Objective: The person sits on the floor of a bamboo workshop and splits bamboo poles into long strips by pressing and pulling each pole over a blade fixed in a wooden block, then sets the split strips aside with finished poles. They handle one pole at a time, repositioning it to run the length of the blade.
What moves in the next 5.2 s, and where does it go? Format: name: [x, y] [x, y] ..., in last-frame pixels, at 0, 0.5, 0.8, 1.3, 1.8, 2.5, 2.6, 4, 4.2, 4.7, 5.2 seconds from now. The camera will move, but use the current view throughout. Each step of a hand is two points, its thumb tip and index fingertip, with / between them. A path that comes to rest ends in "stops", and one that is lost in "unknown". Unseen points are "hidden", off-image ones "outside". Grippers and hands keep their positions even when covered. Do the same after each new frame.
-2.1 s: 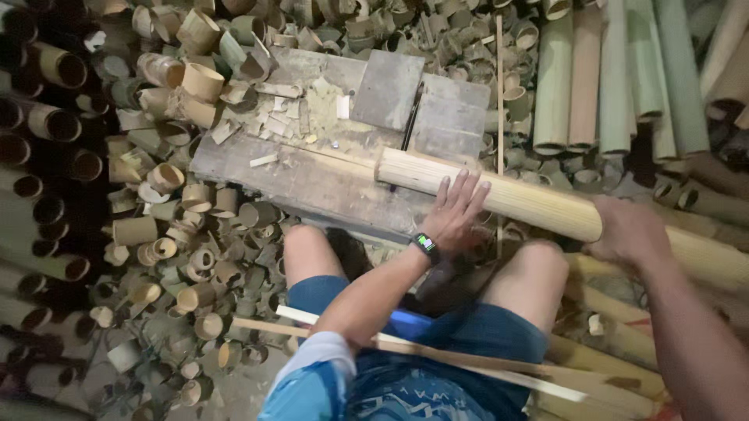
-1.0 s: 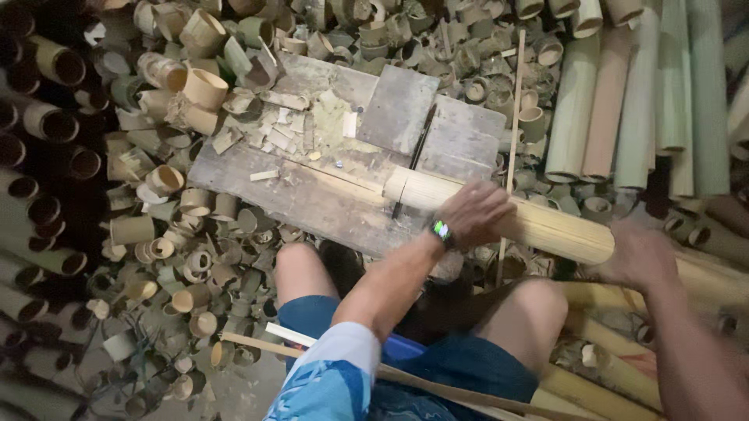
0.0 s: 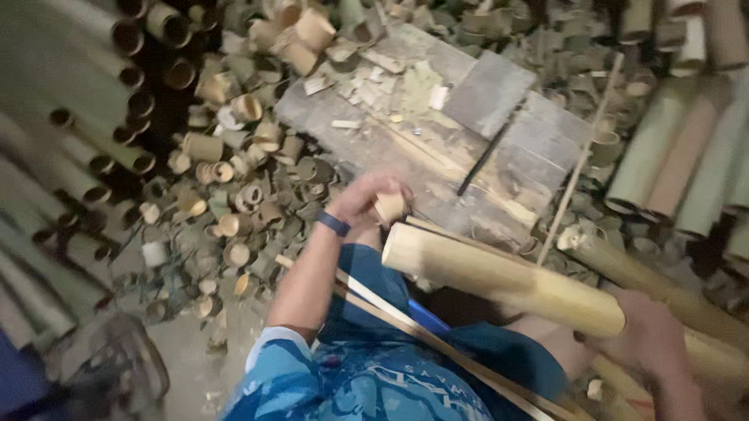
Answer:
pale bamboo pole: [562, 302] [544, 271] [564, 284] [582, 307] outside [639, 253] [636, 256] [628, 229] [637, 233] [641, 229] [631, 224]
thin bamboo measuring strip: [527, 264] [537, 247] [553, 262] [568, 302] [603, 272] [643, 238] [639, 236] [625, 213] [633, 214] hidden hidden
left hand: [386, 162]/[394, 163] [416, 202]/[392, 171] [436, 203]/[412, 182] [442, 218]/[426, 203] [556, 256]/[548, 199] [587, 188]/[574, 188] [581, 229]/[566, 221] [574, 200]/[585, 167] [576, 196]/[593, 171] [580, 197]/[591, 175] [578, 205]/[594, 177]
right hand: [580, 338]/[592, 311] [582, 301]/[598, 283] [600, 301]/[601, 283] [586, 328]/[557, 304] outside [645, 300]/[678, 270] [646, 297]/[666, 277] [648, 276]/[667, 247] [660, 279]/[679, 253] [666, 281]/[685, 244] [651, 278]/[677, 241]

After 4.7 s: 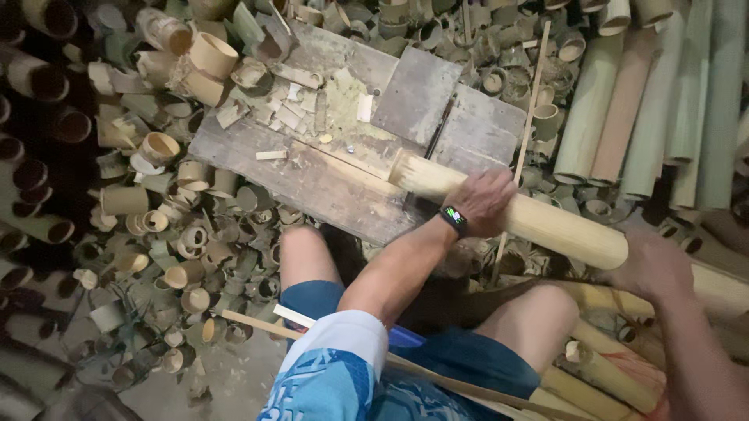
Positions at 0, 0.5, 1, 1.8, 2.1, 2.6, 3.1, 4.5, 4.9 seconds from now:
pale bamboo pole: [568, 234] [559, 229] [578, 236] [463, 292] [440, 307] [449, 232] [490, 124] hidden hidden
thin bamboo measuring strip: hidden hidden hidden [478, 274] [448, 286] [535, 283] [641, 280] hidden outside
short bamboo offcut ring: hidden [412, 165] [414, 152] [250, 232] hidden hidden hidden hidden hidden
left hand: [507, 211]/[514, 189] [506, 218]/[518, 189] [513, 223]/[525, 177] [242, 204]/[232, 205] [263, 243]/[266, 258] [270, 244]/[244, 230] [504, 251]/[490, 210] outside outside
right hand: [597, 280]/[612, 239] [584, 276]/[605, 235] [596, 276]/[615, 241] [485, 324]/[499, 285] [469, 330]/[475, 291] [479, 320]/[506, 282] [608, 291]/[596, 292] outside outside

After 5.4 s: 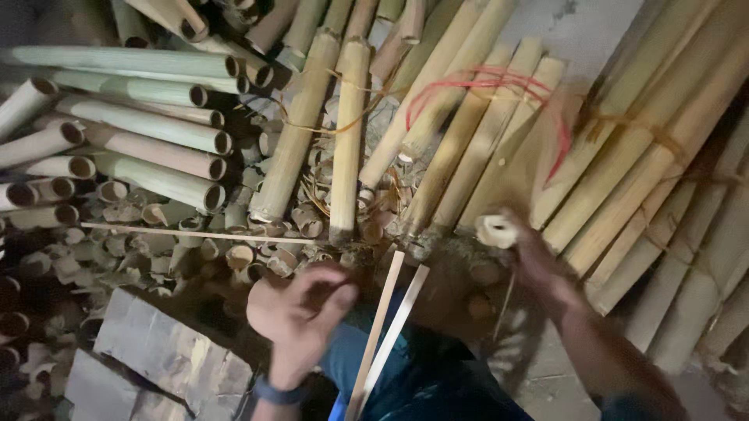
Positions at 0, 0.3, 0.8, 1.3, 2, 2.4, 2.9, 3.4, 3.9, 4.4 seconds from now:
tan bamboo pole with node ends: [532, 164] [503, 192] [241, 311] [279, 346] [284, 328] [293, 319] [260, 232] [262, 141] [236, 151] [236, 151]
thin bamboo measuring strip: [523, 210] [501, 180] [309, 238] [274, 355] [274, 340] [276, 332] [417, 102] [471, 142] [427, 152] [400, 199]
left hand: [350, 296]/[343, 282] [448, 269]/[448, 258] outside/[204, 374] outside outside outside outside/[230, 397] [214, 222]/[225, 214] [245, 251]/[253, 244] [250, 299]/[253, 290]
right hand: [515, 209]/[488, 217] [480, 276]/[455, 287] [386, 255]/[380, 228] [280, 353]/[261, 348] [268, 352]/[241, 346] [305, 310]/[255, 311] [427, 141]/[443, 133] [463, 184]/[464, 205] [409, 186]/[428, 186] [400, 231]/[422, 232]

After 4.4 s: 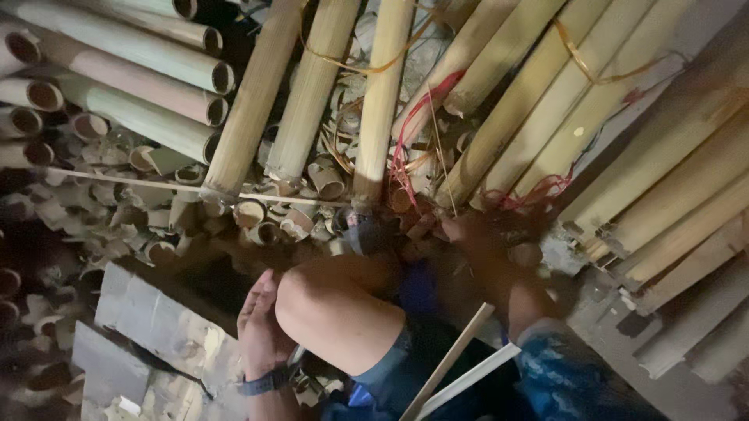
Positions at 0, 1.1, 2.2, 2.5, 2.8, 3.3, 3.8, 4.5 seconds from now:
yellow bamboo pole with jagged end: [513, 103] [494, 134] [315, 273] [327, 239] [333, 206] [331, 224] [304, 297] [283, 268]
thin bamboo measuring strip: [444, 164] [552, 80] [296, 326] [288, 293] [262, 295] [253, 317] [270, 308] hidden
left hand: [268, 287]/[271, 273] [450, 210]/[452, 201] outside outside/[217, 414] outside outside outside outside
right hand: [439, 205]/[463, 205] [547, 198]/[537, 187] [300, 347]/[272, 349] [311, 323]/[293, 306] [333, 217]/[289, 234] [321, 261]/[269, 270] [272, 369]/[236, 370] [268, 313]/[240, 312]

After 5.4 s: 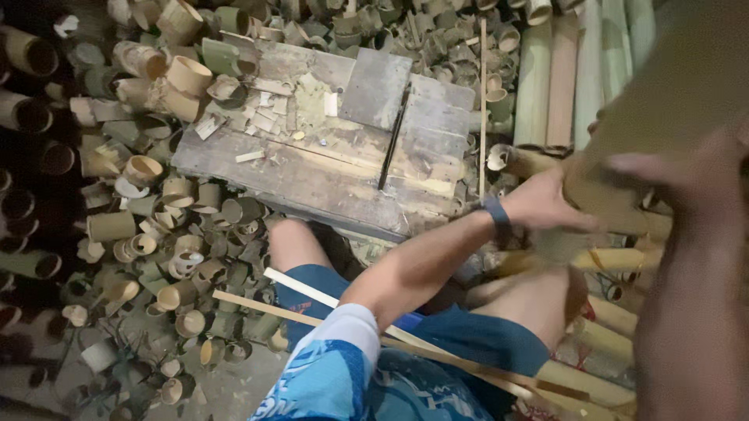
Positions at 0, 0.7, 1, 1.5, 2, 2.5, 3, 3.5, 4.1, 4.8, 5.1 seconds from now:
yellow bamboo pole with jagged end: [655, 117] [529, 201] [532, 196] [539, 186] [541, 189] [544, 188] [543, 182] [543, 180] [542, 183] [556, 196] [537, 238]
thin bamboo measuring strip: hidden [523, 185] [522, 177] hidden hidden hidden hidden hidden hidden hidden [536, 213]
left hand: [599, 229]/[591, 181] [464, 203]/[473, 171] [457, 199]/[469, 165] [470, 182]/[468, 150] [463, 171]/[469, 146] [466, 169]/[474, 136] [466, 170]/[471, 147] [462, 171]/[465, 147] [466, 163]/[469, 144] [476, 191]/[490, 169] [445, 206]/[382, 151]
right hand: [612, 167]/[634, 96] [529, 214]/[531, 184] [529, 214]/[530, 183] [535, 215]/[554, 180] [559, 226]/[569, 191] [560, 214]/[570, 180] [549, 208]/[567, 176] [549, 212]/[565, 177] [546, 216]/[565, 181] [560, 228]/[558, 194] [562, 277]/[581, 233]

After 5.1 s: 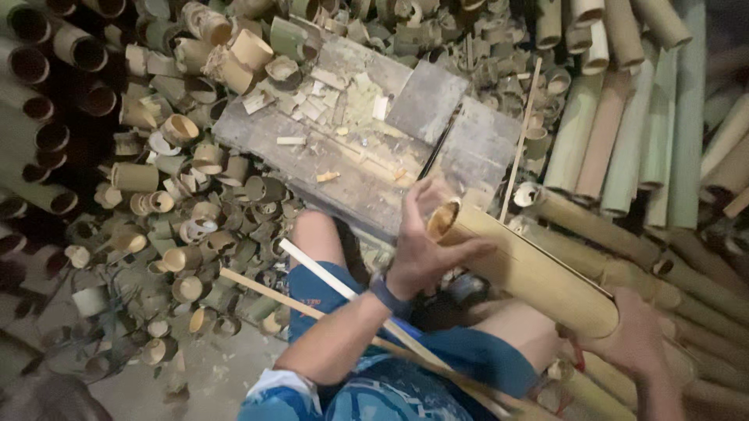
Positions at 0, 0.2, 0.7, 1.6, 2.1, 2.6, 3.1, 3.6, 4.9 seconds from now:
yellow bamboo pole with jagged end: [562, 292] [550, 305] [551, 321] [718, 234] [569, 255] [551, 251] [550, 243] [557, 240] [561, 236]
thin bamboo measuring strip: [556, 263] [557, 276] [553, 307] [564, 261] [570, 236] [554, 237] [551, 226] [558, 226] hidden
left hand: [486, 245]/[434, 177] [471, 263]/[440, 202] [434, 251]/[421, 238] [528, 268]/[524, 199] [501, 184]/[500, 181] [487, 242]/[502, 213] [489, 222]/[506, 193] [496, 225]/[516, 199] [495, 222]/[515, 194]
right hand: [570, 332]/[598, 293] [569, 330]/[598, 308] [549, 326]/[558, 313] [664, 268]/[695, 237] [565, 282]/[607, 243] [553, 282]/[570, 257] [556, 280]/[578, 253] [569, 276]/[580, 251] [568, 270]/[582, 241]

